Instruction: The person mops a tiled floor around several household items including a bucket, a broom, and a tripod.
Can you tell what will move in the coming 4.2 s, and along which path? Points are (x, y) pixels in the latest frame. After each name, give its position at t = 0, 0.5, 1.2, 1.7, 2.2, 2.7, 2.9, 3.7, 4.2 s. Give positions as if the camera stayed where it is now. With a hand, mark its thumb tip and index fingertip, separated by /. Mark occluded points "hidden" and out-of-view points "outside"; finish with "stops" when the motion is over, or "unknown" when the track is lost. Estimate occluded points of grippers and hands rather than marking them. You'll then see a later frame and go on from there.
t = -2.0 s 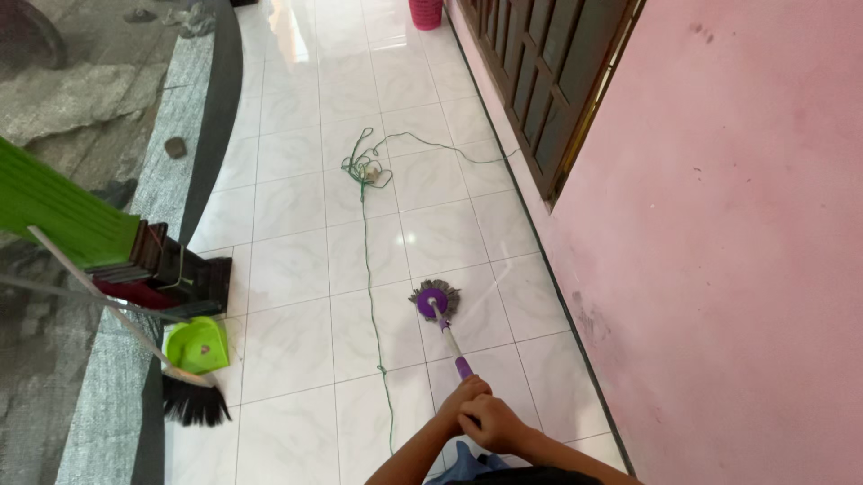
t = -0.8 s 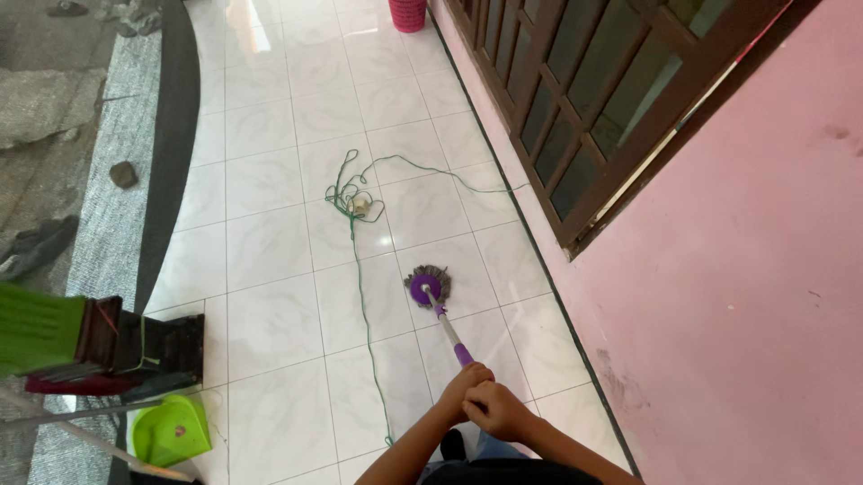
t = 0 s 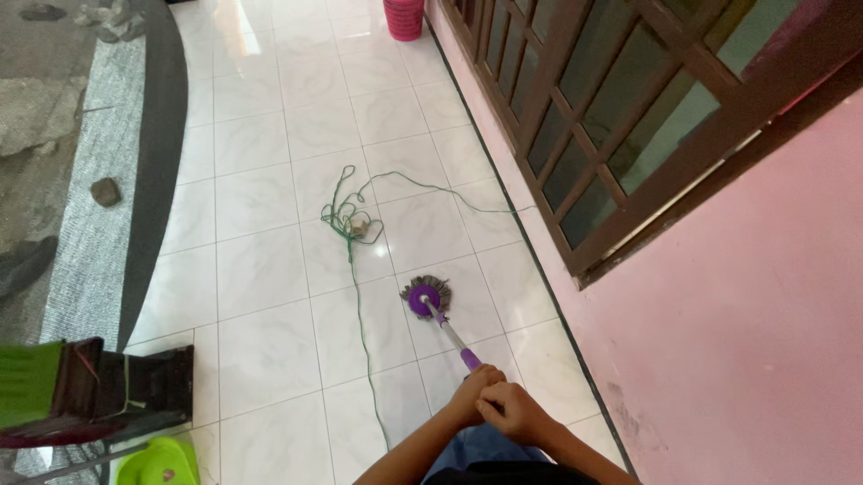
purple spin mop: (442, 321) (425, 227) (419, 171) (413, 153) (380, 78) (358, 24) (358, 45) (354, 26) outside
left hand: (502, 400)/(501, 396) (472, 300)/(473, 293) (469, 237)/(470, 232) (461, 215)/(460, 211) (418, 120)/(419, 116) (393, 73)/(399, 65) (394, 90)/(397, 87) (389, 75)/(390, 72) (383, 45)/(382, 45)
right hand: (481, 406)/(493, 415) (454, 292)/(464, 297) (453, 221)/(462, 227) (442, 199)/(451, 204) (400, 94)/(405, 100) (379, 49)/(384, 55) (377, 71)/(382, 76) (364, 40)/(366, 46) (357, 13)/(364, 18)

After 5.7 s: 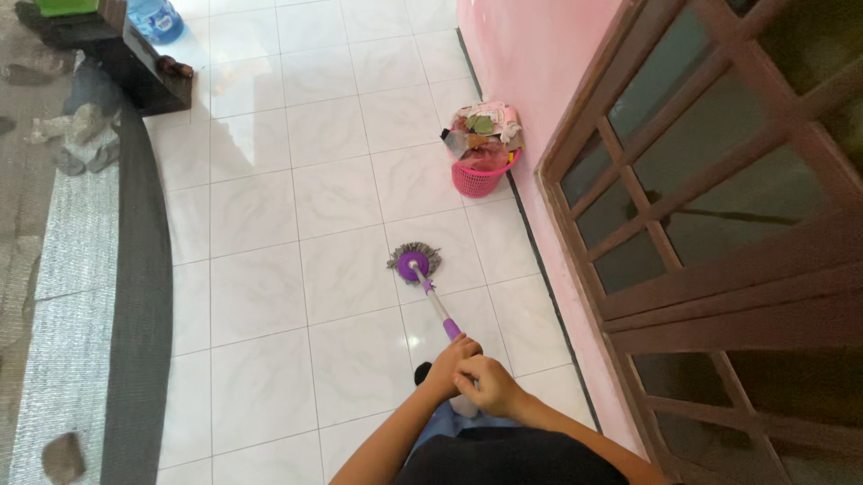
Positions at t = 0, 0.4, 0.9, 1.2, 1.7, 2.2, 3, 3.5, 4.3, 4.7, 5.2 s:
purple spin mop: (430, 290) (407, 237) (392, 195) (390, 177) (385, 100) (383, 73) (369, 25) outside outside outside outside
left hand: (480, 369)/(479, 363) (448, 312)/(447, 308) (439, 274)/(440, 270) (435, 248)/(440, 237) (424, 176)/(425, 173) (416, 145)/(417, 143) (403, 93)/(402, 91) (377, 45)/(377, 45) (368, 8)/(370, 8) outside outside
right hand: (456, 379)/(462, 385) (418, 307)/(429, 315) (407, 269)/(414, 273) (401, 230)/(406, 234) (397, 148)/(403, 154) (389, 118)/(397, 124) (375, 61)/(382, 67) (345, 11)/(353, 19) outside outside outside

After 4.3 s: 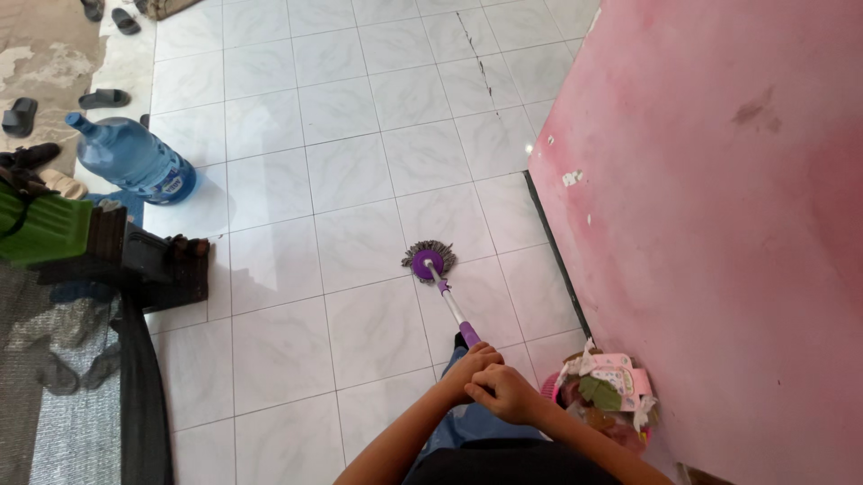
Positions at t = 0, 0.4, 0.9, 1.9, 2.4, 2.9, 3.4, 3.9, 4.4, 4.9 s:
purple spin mop: (445, 291) (432, 222) (422, 187) (310, 277) (268, 402) outside outside outside outside outside
left hand: (498, 379)/(499, 376) (477, 306)/(479, 300) (465, 264)/(468, 259) (400, 318)/(399, 312) (376, 390)/(372, 384) (365, 437)/(354, 433) (350, 432)/(336, 435) (358, 452)/(351, 458) outside outside
right hand: (469, 390)/(482, 397) (453, 307)/(463, 316) (441, 258)/(455, 266) (383, 339)/(394, 339) (370, 432)/(379, 425) (368, 481)/(372, 474) (356, 466)/(359, 455) (374, 482)/(376, 470) outside outside

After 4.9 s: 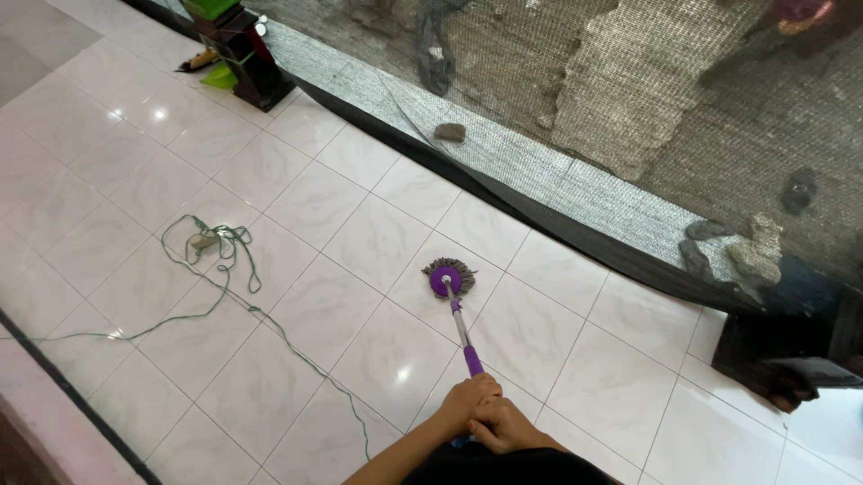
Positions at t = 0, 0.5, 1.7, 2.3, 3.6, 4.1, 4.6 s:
purple spin mop: (456, 309) (435, 285) (393, 222) (311, 184) (238, 136) (191, 95) (175, 85)
left hand: (496, 409)/(495, 400) (485, 367)/(484, 362) (475, 257)/(470, 251) (391, 221)/(388, 220) (312, 160)/(309, 157) (262, 127)/(258, 125) (246, 116)/(245, 116)
right hand: (471, 427)/(476, 431) (463, 392)/(471, 395) (465, 266)/(473, 267) (379, 230)/(382, 232) (292, 162)/(298, 163) (227, 114)/(239, 115) (211, 105)/(221, 106)

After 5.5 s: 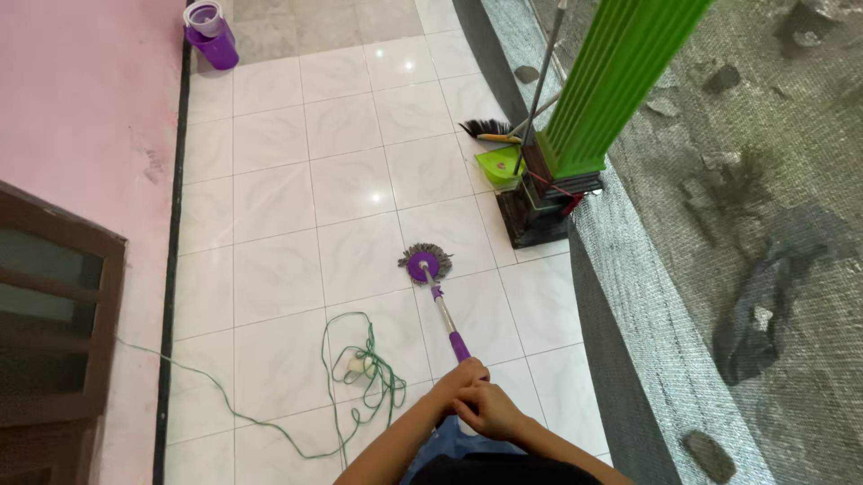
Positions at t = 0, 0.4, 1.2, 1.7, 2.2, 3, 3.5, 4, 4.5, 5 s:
purple spin mop: (438, 295) (422, 260) (415, 216) (410, 152) (410, 102) (405, 61) (387, 33) (375, 8) outside outside
left hand: (484, 393)/(484, 384) (469, 352)/(471, 344) (468, 302)/(467, 293) (455, 228)/(457, 225) (450, 174)/(447, 170) (432, 121)/(434, 116) (416, 92)/(418, 90) (404, 60)/(406, 56) (402, 60)/(404, 54) (401, 35)/(403, 30)
right hand: (454, 405)/(463, 410) (438, 349)/(448, 355) (431, 291)/(442, 290) (430, 201)/(434, 209) (424, 140)/(429, 148) (410, 101)/(415, 103) (399, 68)/(404, 72) (387, 37)/(394, 41) (382, 31)/(387, 35) (384, 7)/(388, 11)

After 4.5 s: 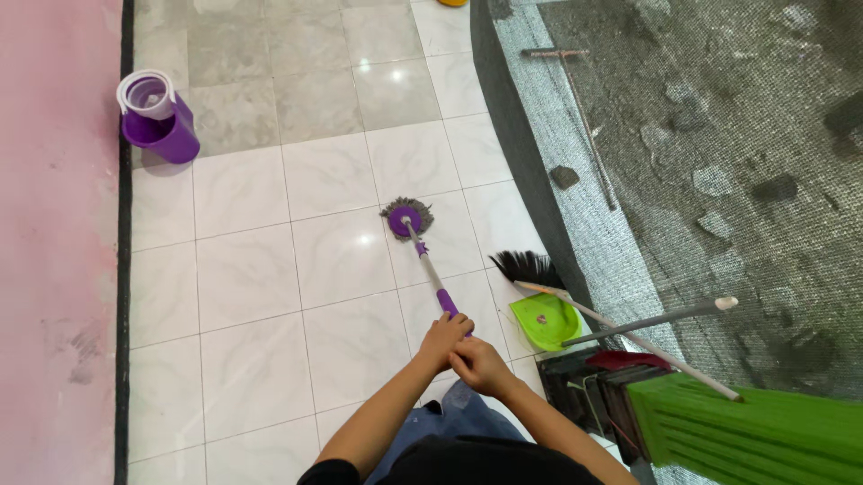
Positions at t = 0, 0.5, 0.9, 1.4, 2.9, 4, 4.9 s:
purple spin mop: (422, 253) (423, 233) (412, 156) (407, 101) (387, 24) outside outside
left hand: (466, 346)/(468, 331) (468, 319)/(472, 309) (454, 239)/(458, 229) (445, 187)/(447, 178) (416, 108)/(419, 101) (384, 34)/(390, 25) outside
right hand: (451, 358)/(459, 363) (458, 329)/(463, 333) (444, 233)/(451, 238) (430, 172)/(436, 176) (399, 79)/(403, 83) (366, 11)/(371, 16) outside

